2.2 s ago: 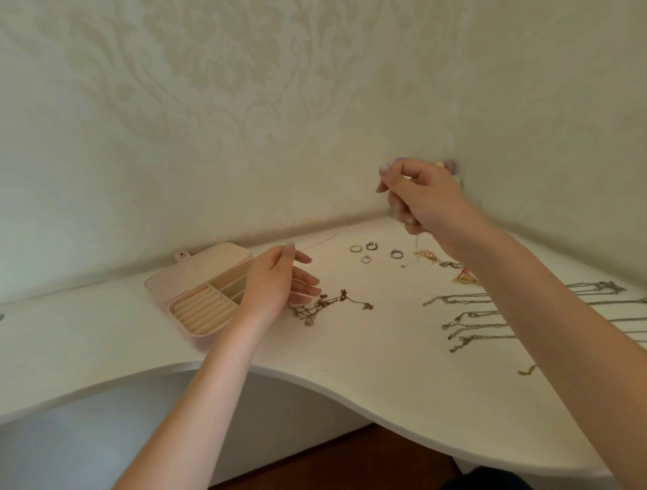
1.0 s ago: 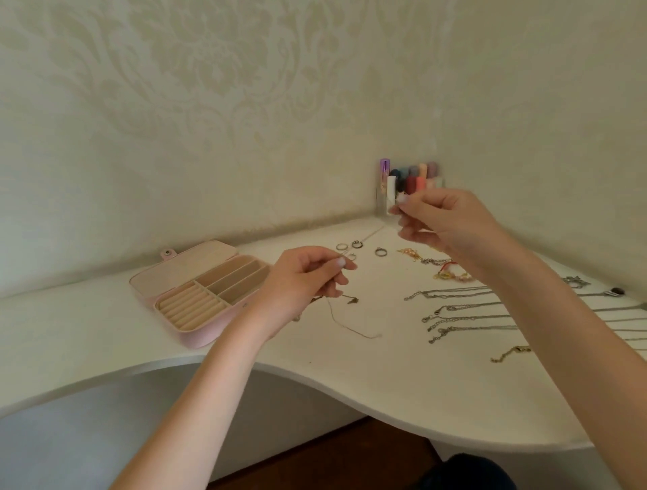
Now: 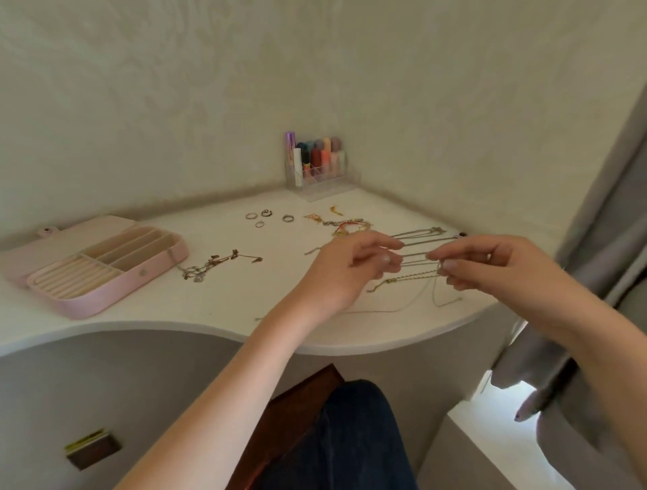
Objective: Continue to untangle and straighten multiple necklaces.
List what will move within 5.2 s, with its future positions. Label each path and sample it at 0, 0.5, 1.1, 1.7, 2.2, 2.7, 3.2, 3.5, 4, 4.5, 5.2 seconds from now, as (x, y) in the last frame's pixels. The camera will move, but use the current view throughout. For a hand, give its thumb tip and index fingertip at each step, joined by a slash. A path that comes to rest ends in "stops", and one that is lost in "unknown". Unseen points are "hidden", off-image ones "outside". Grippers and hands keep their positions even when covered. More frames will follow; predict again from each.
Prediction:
fine silver necklace with oval pendant: (409, 301) (399, 306) (446, 297) (452, 280) (431, 285) (415, 291) (431, 297) stops
thin bronze necklace with small beads: (220, 261) (220, 261) (220, 261) (220, 261) (220, 261) (220, 261) (220, 261) (197, 266) (189, 262) (163, 264) (186, 229)
left hand: (384, 256)/(399, 248) (439, 274)/(446, 260) (397, 280)/(413, 285) (469, 264)/(461, 252) (388, 280)/(401, 280) (360, 282)/(380, 283) (207, 283)/(209, 265) (192, 265)/(203, 266) (169, 247)/(172, 253) (158, 242)/(165, 251) (170, 231)/(171, 257)
right hand: (439, 265)/(430, 256) (442, 255)/(428, 247) (493, 239)/(484, 231) (495, 230)/(484, 220) (495, 275)/(490, 271) (494, 270)/(483, 260) (238, 263)/(236, 239) (210, 265)/(208, 265) (222, 249)/(216, 253) (170, 258)/(170, 269) (228, 193)/(218, 205)

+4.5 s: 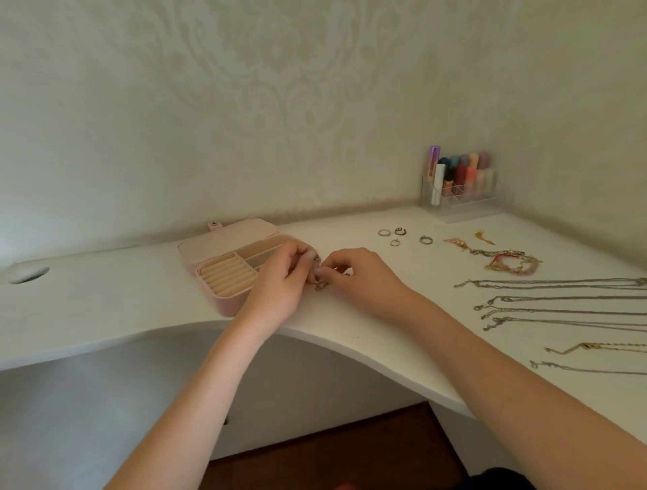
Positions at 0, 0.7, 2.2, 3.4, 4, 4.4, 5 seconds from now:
thin bronze necklace with small beads: (319, 277) (347, 245) (339, 242) (365, 223) (384, 264) (389, 269) (380, 269)
silver necklace with heart loop: (347, 288) (347, 288) (347, 288) (347, 288) (347, 288) (347, 288) (375, 286)
left hand: (310, 252)/(316, 262) (326, 243)/(321, 269) (353, 242)/(340, 229) (301, 231)/(318, 244) (313, 278)/(322, 274) (322, 287)/(327, 283) (364, 295)/(375, 284)
right hand: (317, 269)/(315, 280) (381, 209)/(370, 221) (333, 215)/(327, 228) (426, 157)/(418, 177) (440, 235)/(447, 241) (449, 247)/(441, 246) (379, 286)/(381, 285)

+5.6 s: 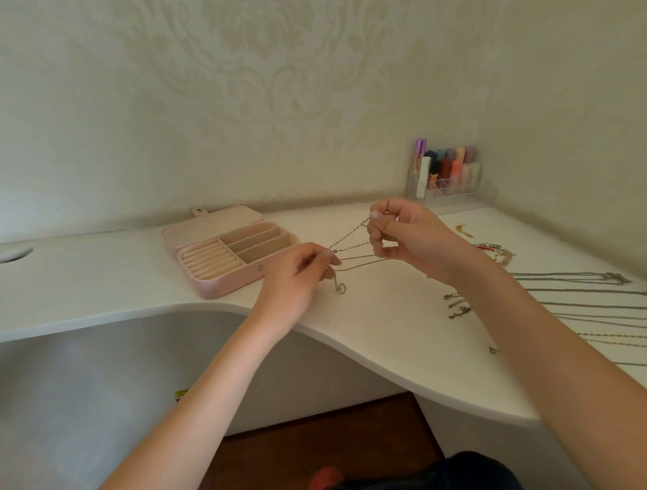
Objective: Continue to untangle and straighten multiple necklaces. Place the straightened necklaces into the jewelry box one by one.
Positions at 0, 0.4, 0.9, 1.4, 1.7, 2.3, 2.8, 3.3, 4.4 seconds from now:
pink jewelry box: (228, 251) (228, 251) (228, 251) (228, 251) (228, 249) (222, 222) (253, 205) (256, 205) (255, 197)
thin bronze necklace with small beads: (360, 262) (360, 262) (360, 262) (360, 262) (360, 262) (360, 262) (360, 262) (360, 262) (350, 249)
silver necklace with heart loop: (350, 241) (345, 239) (365, 293) (357, 278) stops
left hand: (327, 251)/(340, 264) (282, 235)/(273, 261) (310, 280)/(305, 283) (265, 252)/(259, 254) (176, 229)/(154, 244) (196, 219)/(170, 189) (222, 207)/(204, 175) (229, 199)/(222, 184) (263, 214)/(260, 216)
right hand: (366, 215)/(369, 221) (372, 220)/(373, 229) (404, 254)/(413, 260) (387, 243)/(380, 244) (277, 212)/(278, 230) (276, 211)/(267, 204) (289, 203)/(288, 204) (380, 210)/(371, 207) (413, 210)/(407, 216)

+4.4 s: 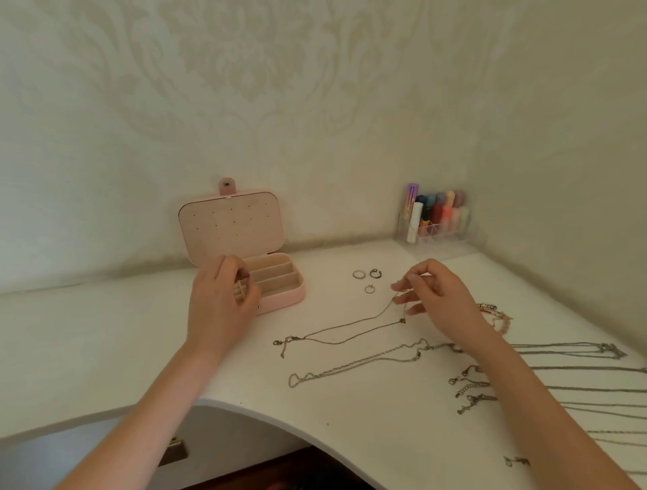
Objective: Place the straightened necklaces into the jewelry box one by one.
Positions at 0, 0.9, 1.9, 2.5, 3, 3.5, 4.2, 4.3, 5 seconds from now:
thin bronze necklace with small beads: (349, 328) (281, 273) (260, 222) (271, 263) (278, 290) stops
silver necklace with heart loop: (366, 361) (366, 361) (366, 361) (366, 361) (366, 361) (366, 361) (393, 355) (391, 355) (344, 267)
left hand: (249, 279)/(245, 279) (309, 260)/(315, 273) (253, 218)/(260, 219) (254, 279)/(262, 276) (248, 291)/(253, 292) (329, 317)/(335, 321) (382, 361)/(372, 357) (382, 359)/(374, 354) (287, 301)/(301, 302)
right hand: (411, 274)/(406, 280) (328, 246)/(331, 268) (308, 198)/(307, 211) (284, 235)/(280, 243) (291, 271)/(285, 269) (427, 336)/(430, 324) (406, 356)/(411, 353) (401, 342)/(406, 345) (402, 229)/(396, 219)

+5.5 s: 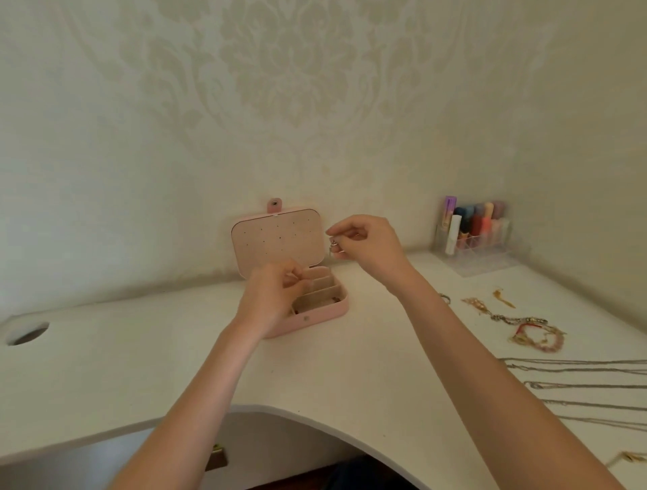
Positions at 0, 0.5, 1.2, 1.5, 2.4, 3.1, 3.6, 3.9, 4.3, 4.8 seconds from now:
silver necklace with heart loop: (321, 261) (320, 293) hidden hidden hidden hidden hidden hidden hidden hidden
silver double-strand chain necklace: (576, 365) (576, 365) (576, 365) (576, 365) (606, 365) (455, 289) (356, 253) (329, 256) (312, 252) (323, 300)
left hand: (310, 282)/(308, 285) (316, 288)/(312, 269) (350, 302)/(361, 300) (466, 334)/(479, 327) (594, 339)/(612, 330) (404, 315)/(412, 323) (315, 261)/(322, 264) (304, 278)/(312, 282) (320, 278)/(318, 264) (308, 302)/(316, 303)
right hand: (342, 241)/(329, 236) (335, 250)/(328, 244) (372, 291)/(365, 292) (523, 311)/(506, 308) outside/(637, 339) (489, 264)/(478, 260) (370, 219)/(361, 210) (334, 224)/(329, 214) (316, 231)/(312, 221) (330, 289)/(328, 277)

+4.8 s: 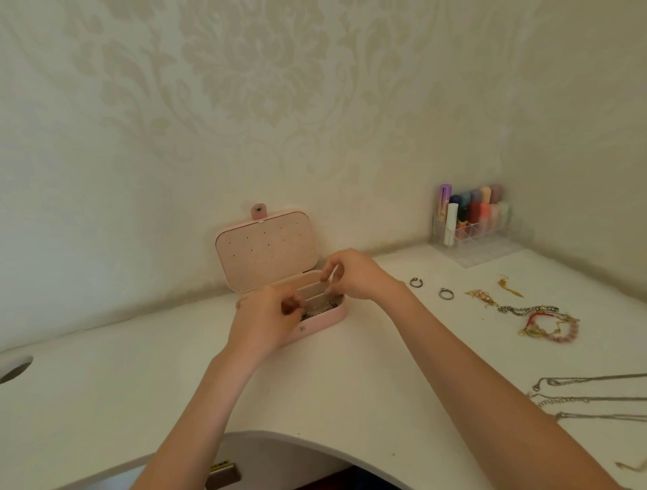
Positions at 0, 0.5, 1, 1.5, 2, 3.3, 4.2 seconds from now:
silver necklace with black pendant: (591, 379) (591, 379) outside (639, 375) (440, 279) (320, 305) hidden
left hand: (303, 310)/(311, 312) (395, 308)/(405, 307) (572, 373)/(588, 378) (593, 340)/(579, 299) (381, 320)/(396, 324) (296, 298)/(292, 297) (397, 335)/(402, 314)
right hand: (326, 294)/(322, 282) (434, 288)/(429, 288) outside (605, 322)/(584, 299) (488, 223)/(476, 213) (328, 279)/(331, 271) (395, 290)/(390, 301)

